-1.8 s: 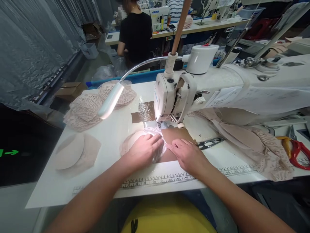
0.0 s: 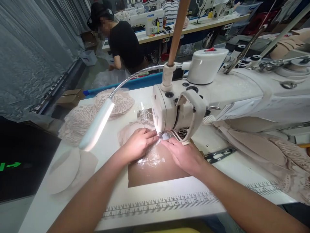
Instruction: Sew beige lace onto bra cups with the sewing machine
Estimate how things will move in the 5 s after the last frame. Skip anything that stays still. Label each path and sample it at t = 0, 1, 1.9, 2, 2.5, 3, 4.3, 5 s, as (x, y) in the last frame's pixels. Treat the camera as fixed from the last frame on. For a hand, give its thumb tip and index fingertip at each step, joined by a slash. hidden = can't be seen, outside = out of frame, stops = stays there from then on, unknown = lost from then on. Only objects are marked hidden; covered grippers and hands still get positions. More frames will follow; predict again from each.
beige lace bra cup with mesh: (138, 136) (148, 162) (147, 162) (147, 162) (148, 159) (148, 158) (148, 155) (146, 152)
right hand: (174, 146)/(161, 141) (172, 145)/(163, 142) (173, 148)/(162, 145) (173, 147)/(162, 145) (173, 150)/(163, 148) (172, 150)/(163, 148) (170, 146)/(164, 145) (171, 150)/(163, 147)

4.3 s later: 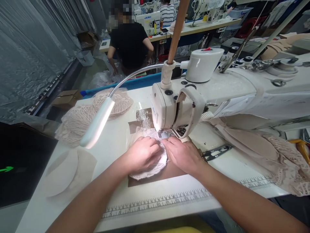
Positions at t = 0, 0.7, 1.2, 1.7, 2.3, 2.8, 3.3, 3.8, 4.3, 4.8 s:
beige lace bra cup with mesh: (148, 154) (146, 151) (145, 147) (144, 142) (143, 141) (143, 141) (143, 140) (141, 139) stops
left hand: (160, 155)/(158, 153) (157, 153)/(158, 148) (157, 150)/(161, 142) (154, 145)/(160, 138) (158, 155)/(162, 145) (156, 153)/(158, 148) (157, 155)/(162, 147) (159, 154)/(162, 146) (156, 153)/(160, 147) (159, 154)/(162, 147)
right hand: (169, 144)/(164, 144) (170, 149)/(162, 146) (171, 147)/(161, 142) (171, 146)/(162, 143) (170, 145)/(162, 140) (170, 148)/(159, 145) (171, 151)/(162, 150) (172, 146)/(162, 143) stops

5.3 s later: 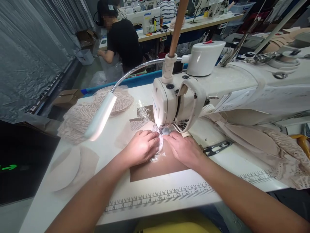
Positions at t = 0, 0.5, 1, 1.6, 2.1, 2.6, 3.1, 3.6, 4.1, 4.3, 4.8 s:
beige lace bra cup with mesh: (142, 136) (140, 135) (140, 133) (136, 128) (130, 126) (127, 126) stops
beige lace bra cup with mesh: (71, 168) (71, 168) (71, 168) (71, 168) (71, 168) (71, 179) (157, 165) (162, 167) (159, 164) stops
left hand: (159, 147)/(161, 140) (160, 148)/(162, 145) (159, 147)/(161, 138) (149, 133)/(151, 126) (138, 133)/(136, 123) (63, 183)/(62, 181) (149, 159)/(156, 139) (156, 150)/(149, 152) (152, 144)/(156, 144) (161, 153)/(164, 147) (161, 153)/(161, 138)

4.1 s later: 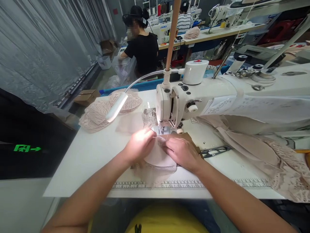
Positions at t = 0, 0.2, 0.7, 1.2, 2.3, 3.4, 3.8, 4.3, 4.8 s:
beige lace bra cup with mesh: (157, 157) (157, 159) (156, 158) (153, 154) (148, 146) (148, 146) (149, 144) (149, 139) (148, 136)
left hand: (153, 138)/(156, 139) (160, 147)/(163, 144) (160, 148)/(162, 136) (158, 145)/(163, 133) (155, 140)/(159, 136) (159, 144)/(165, 136) (158, 142)/(164, 136) (158, 140)/(163, 132) (157, 144)/(161, 137)
right hand: (166, 146)/(169, 151) (166, 145)/(168, 149) (166, 144)/(163, 139) (167, 142)/(165, 141) (172, 141)/(163, 140) (169, 139)/(163, 136) (169, 139)/(164, 138) (169, 139)/(163, 138) (169, 143)/(162, 142)

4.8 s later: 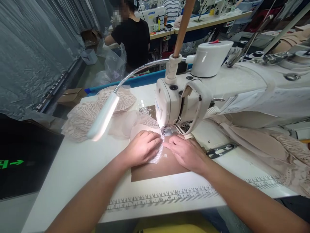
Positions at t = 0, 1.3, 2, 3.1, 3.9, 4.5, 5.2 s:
left hand: (159, 149)/(163, 141) (156, 149)/(155, 150) (157, 148)/(159, 144) (158, 150)/(162, 142) (156, 155)/(164, 155) (155, 155)/(163, 154) (161, 149)/(164, 144)
right hand: (173, 146)/(163, 146) (173, 146)/(162, 143) (172, 147)/(163, 144) (174, 146)/(165, 143) (174, 155)/(165, 155) stops

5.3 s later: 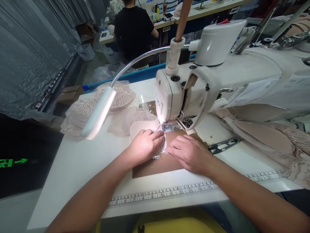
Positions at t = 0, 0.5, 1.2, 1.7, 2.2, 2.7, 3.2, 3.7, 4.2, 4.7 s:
beige lace bra cup with mesh: (148, 135) (148, 134) (147, 131) (146, 130) (144, 127) (143, 126) (143, 127) (149, 145) stops
left hand: (160, 143)/(164, 138) (160, 142)/(164, 134) (159, 144)/(165, 139) (157, 143)/(164, 136) (155, 137)/(163, 130) (154, 137)/(162, 130) (158, 139)/(161, 129) (162, 153)/(158, 148) (162, 149)/(166, 142) (164, 148)/(166, 138)
right hand: (176, 151)/(168, 152) (175, 148)/(169, 150) (176, 144)/(167, 143) (176, 142)/(166, 139) (176, 139)/(165, 136) (176, 139)/(165, 136) (175, 139)/(165, 137) (178, 138)/(169, 135) (176, 147)/(167, 147) (175, 145)/(168, 145)

